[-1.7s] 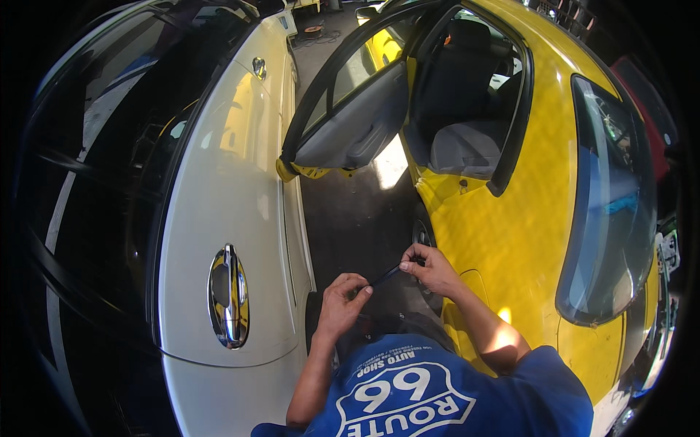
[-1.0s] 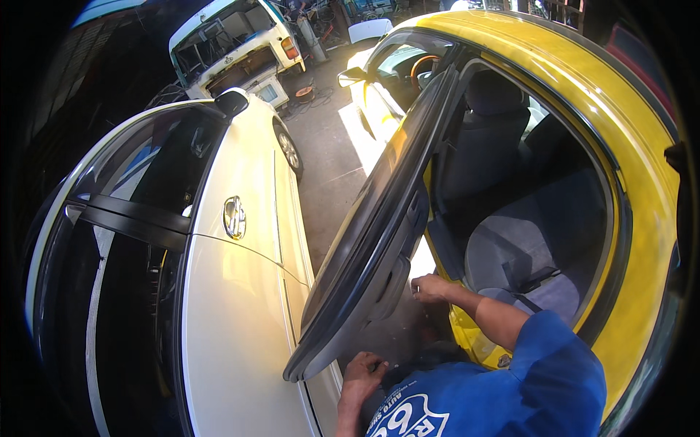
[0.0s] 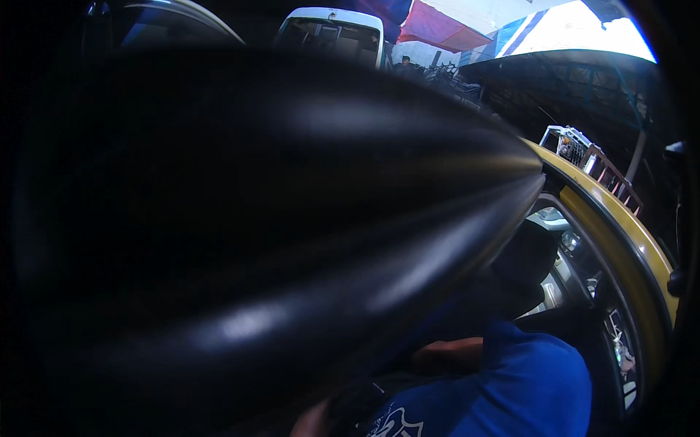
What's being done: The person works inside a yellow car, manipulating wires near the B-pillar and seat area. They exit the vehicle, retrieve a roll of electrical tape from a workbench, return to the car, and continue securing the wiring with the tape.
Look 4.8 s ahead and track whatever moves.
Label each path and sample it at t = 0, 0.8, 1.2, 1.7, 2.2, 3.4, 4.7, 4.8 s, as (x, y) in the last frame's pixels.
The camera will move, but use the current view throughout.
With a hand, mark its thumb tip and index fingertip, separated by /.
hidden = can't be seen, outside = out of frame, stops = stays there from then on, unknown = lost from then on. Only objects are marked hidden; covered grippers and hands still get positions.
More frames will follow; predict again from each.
roll of black electrical tape: hidden (402, 402) (400, 402) (378, 402) (369, 412) (389, 392) (374, 349) (376, 349)
left hand: (374, 350)/(369, 344) (414, 401)/(409, 398) (414, 405)/(409, 401) (397, 402)/(391, 402) (382, 415)/(371, 408) (392, 393)/(387, 383) (373, 348)/(372, 343) (374, 347)/(374, 344)
right hand: (401, 376)/(401, 370) (450, 400)/(445, 387) (417, 407)/(403, 394) (402, 403)/(385, 395) (384, 404)/(376, 402) (436, 347)/(433, 345) (384, 345)/(384, 343) (382, 344)/(382, 342)

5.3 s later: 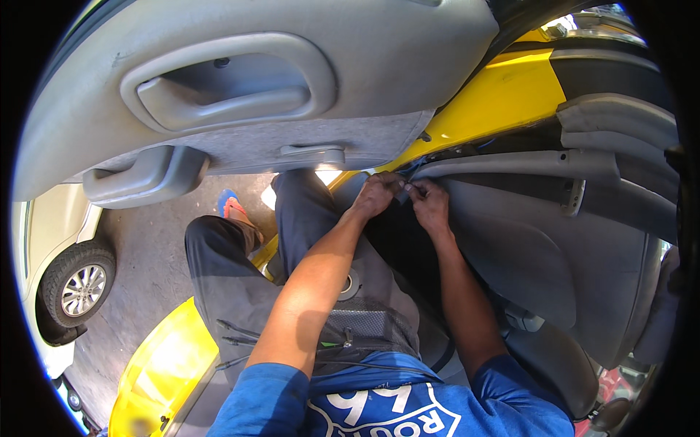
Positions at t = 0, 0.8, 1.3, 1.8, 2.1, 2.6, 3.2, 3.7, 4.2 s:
left hand: (401, 184)/(400, 181) (402, 184)/(404, 184) (402, 184)/(404, 185) (402, 186)/(404, 185) (401, 189)/(406, 187) (402, 188)/(403, 176) (398, 190)/(394, 178) (404, 205)/(394, 194) (402, 188)/(404, 183)
right hand: (409, 186)/(414, 186) (413, 188)/(416, 186) (414, 187)/(416, 182) (413, 196)/(417, 190) (411, 187)/(413, 183) (413, 190)/(410, 186) (414, 195)/(413, 187) (406, 193)/(409, 198) (422, 193)/(423, 187)

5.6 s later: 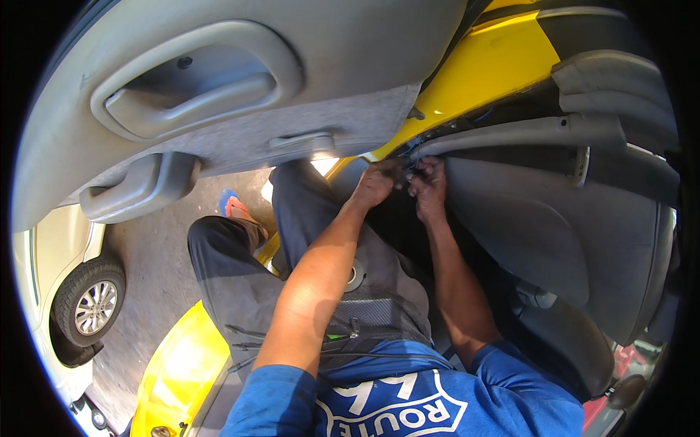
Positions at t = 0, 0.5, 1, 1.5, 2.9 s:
left hand: (400, 175)/(407, 165) (402, 166)/(401, 159) (403, 177)/(395, 160) (407, 172)/(407, 165) (401, 169)/(415, 153)
right hand: (410, 175)/(423, 162) (408, 180)/(421, 160) (416, 170)/(421, 161) (424, 172)/(425, 172) (417, 164)/(425, 159)

